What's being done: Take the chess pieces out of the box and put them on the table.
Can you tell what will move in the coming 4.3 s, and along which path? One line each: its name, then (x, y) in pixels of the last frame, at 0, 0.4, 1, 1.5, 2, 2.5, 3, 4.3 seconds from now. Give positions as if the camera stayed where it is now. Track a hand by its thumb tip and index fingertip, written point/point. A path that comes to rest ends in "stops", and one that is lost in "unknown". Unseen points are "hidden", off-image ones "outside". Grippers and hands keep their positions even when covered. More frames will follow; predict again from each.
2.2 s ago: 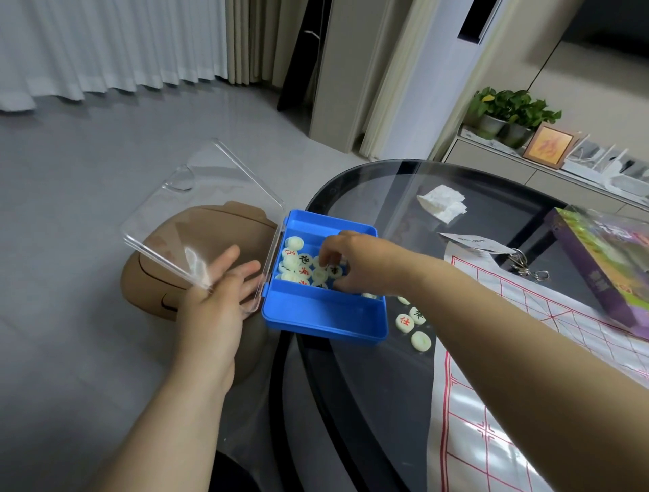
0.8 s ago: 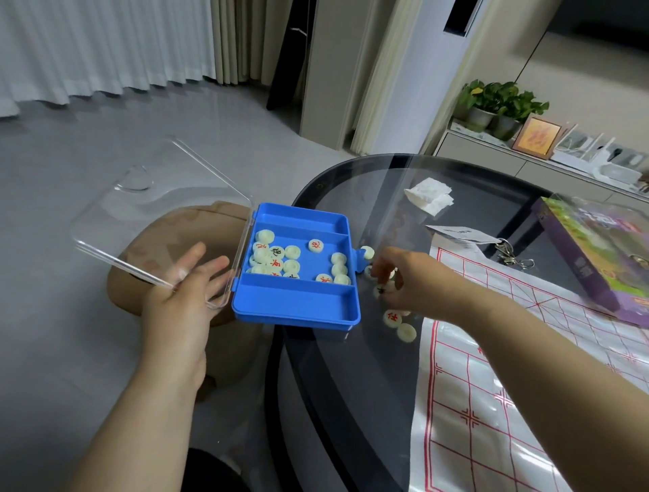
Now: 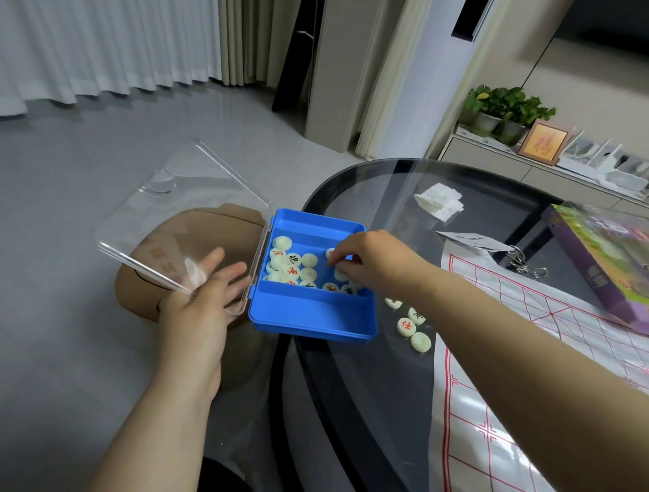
round pale chess piece: hidden (340, 276) (346, 255) (402, 329) (400, 335) stops
right hand: (336, 259)/(320, 257) (322, 286)/(312, 265) (338, 255)/(326, 246) (388, 324)/(372, 291) (392, 334)/(379, 305) (340, 290)/(327, 259) (345, 277)/(332, 249) (326, 283)/(318, 264)

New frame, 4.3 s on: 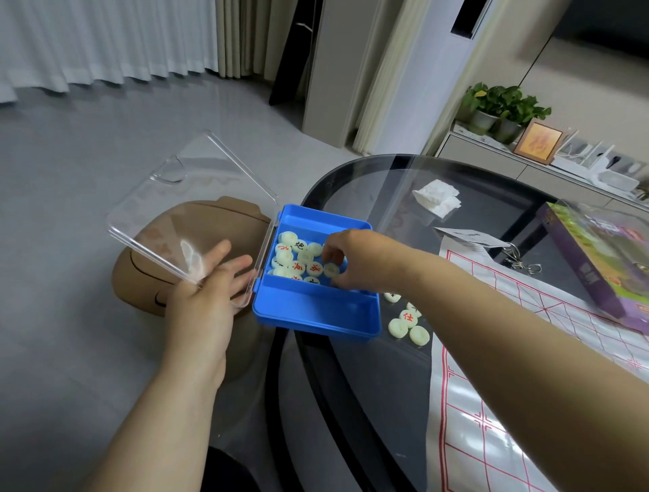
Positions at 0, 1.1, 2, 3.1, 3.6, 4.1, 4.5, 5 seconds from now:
round pale chess piece: (332, 270) (407, 233) hidden hidden hidden hidden hidden hidden
round chess piece with red character: hidden hidden hidden hidden (339, 255) (397, 225) (387, 239) (381, 242)
right hand: (326, 277)/(317, 257) (403, 235)/(398, 224) (312, 268)/(296, 245) (311, 274)/(306, 260) (329, 255)/(317, 255) (384, 228)/(370, 214) (395, 240)/(382, 226) (391, 234)/(376, 223)

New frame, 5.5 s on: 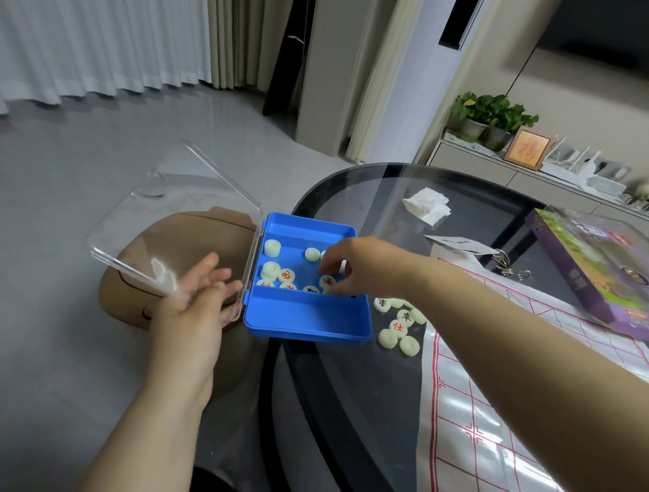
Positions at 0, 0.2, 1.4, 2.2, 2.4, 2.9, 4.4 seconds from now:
blue plastic box with clear hinged lid: (308, 278) (306, 277) (307, 278) (306, 275) (305, 275) (305, 274) (294, 274)
round chess piece with red character: (327, 282) (327, 282) (314, 274) (383, 253) stops
round chess piece with red character: hidden hidden hidden (334, 281) (334, 281) (325, 281) (372, 316)
round pale chess piece: (347, 292) (347, 292) (347, 292) (347, 292) (347, 292) (347, 292) (349, 251)
left hand: (218, 271)/(214, 239) (216, 271)/(212, 238) (217, 271)/(215, 238) (215, 269)/(211, 241) (216, 269)/(214, 238) (216, 270)/(213, 237) (200, 272)/(197, 238)
right hand: (321, 288)/(312, 272) (314, 285)/(305, 261) (313, 277)/(307, 260) (374, 242)/(378, 233) (334, 285)/(325, 273) (316, 278)/(312, 271) (341, 246)/(335, 240)

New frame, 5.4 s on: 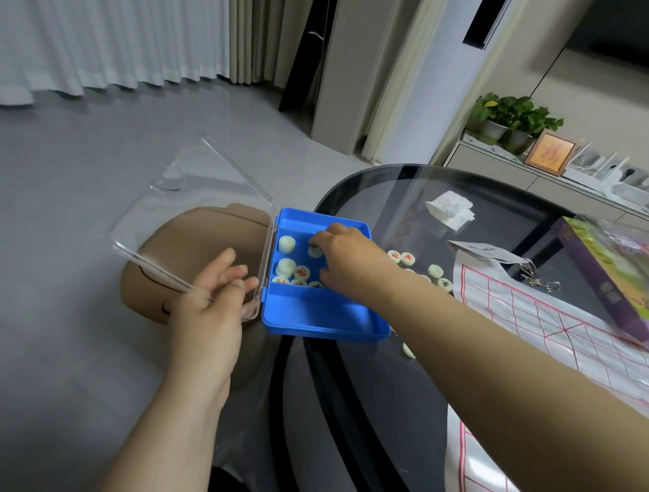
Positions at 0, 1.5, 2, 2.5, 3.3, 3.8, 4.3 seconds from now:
round pale chess piece: (315, 251) (337, 250) (429, 252) hidden hidden hidden hidden
round pale chess piece: hidden hidden hidden hidden hidden (296, 264) (313, 267)
right hand: (321, 261)/(307, 237) (331, 243)/(322, 237) (419, 247)/(412, 238) (434, 263)/(425, 248) (304, 291)/(292, 274) (276, 273)/(279, 261) (310, 268)/(298, 260)

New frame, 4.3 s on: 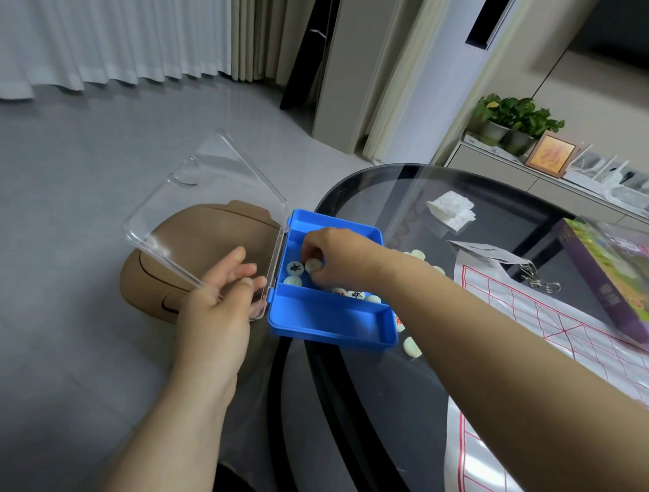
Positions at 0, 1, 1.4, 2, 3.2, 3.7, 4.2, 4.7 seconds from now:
blue plastic box with clear hinged lid: (333, 280) (324, 273) (325, 274) (329, 282) (322, 276) stops
round pale chess piece: (314, 266) (386, 240) (389, 246) stops
round pale chess piece: hidden hidden hidden hidden (375, 245) (397, 283) hidden hidden
left hand: (244, 269)/(240, 233) (232, 264)/(227, 232) (234, 264)/(227, 230) (240, 269)/(238, 231) (230, 269)/(228, 233) stops
right hand: (311, 267)/(299, 258) (386, 234)/(380, 228) (401, 230)/(399, 214) (320, 288)/(308, 262) (367, 245)/(365, 237) (388, 283)/(383, 269) (415, 273)/(410, 259) (434, 269)/(421, 260)

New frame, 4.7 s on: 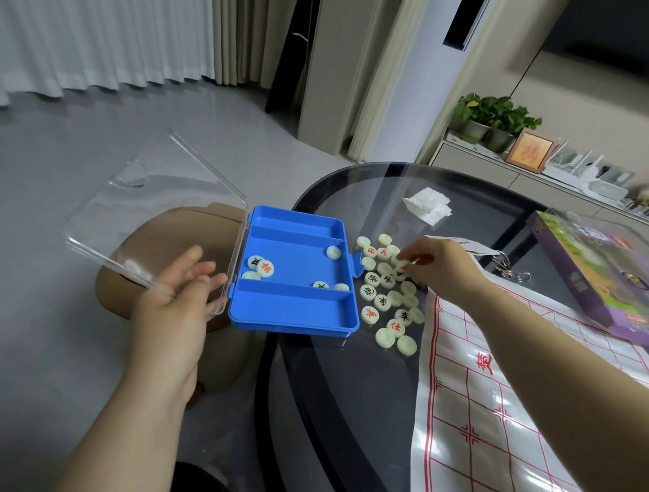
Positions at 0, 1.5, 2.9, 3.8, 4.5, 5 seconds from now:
round chess piece with red character: (341, 288) (339, 280) (336, 276) hidden hidden hidden
round chess piece with black character: (320, 286) (320, 286) (320, 286) (313, 270) (388, 268) hidden
right hand: (407, 263)/(396, 254) (325, 271)/(314, 262) (325, 272)/(305, 258) (309, 270)/(300, 260) (380, 279)/(372, 259) (335, 247)/(323, 242)

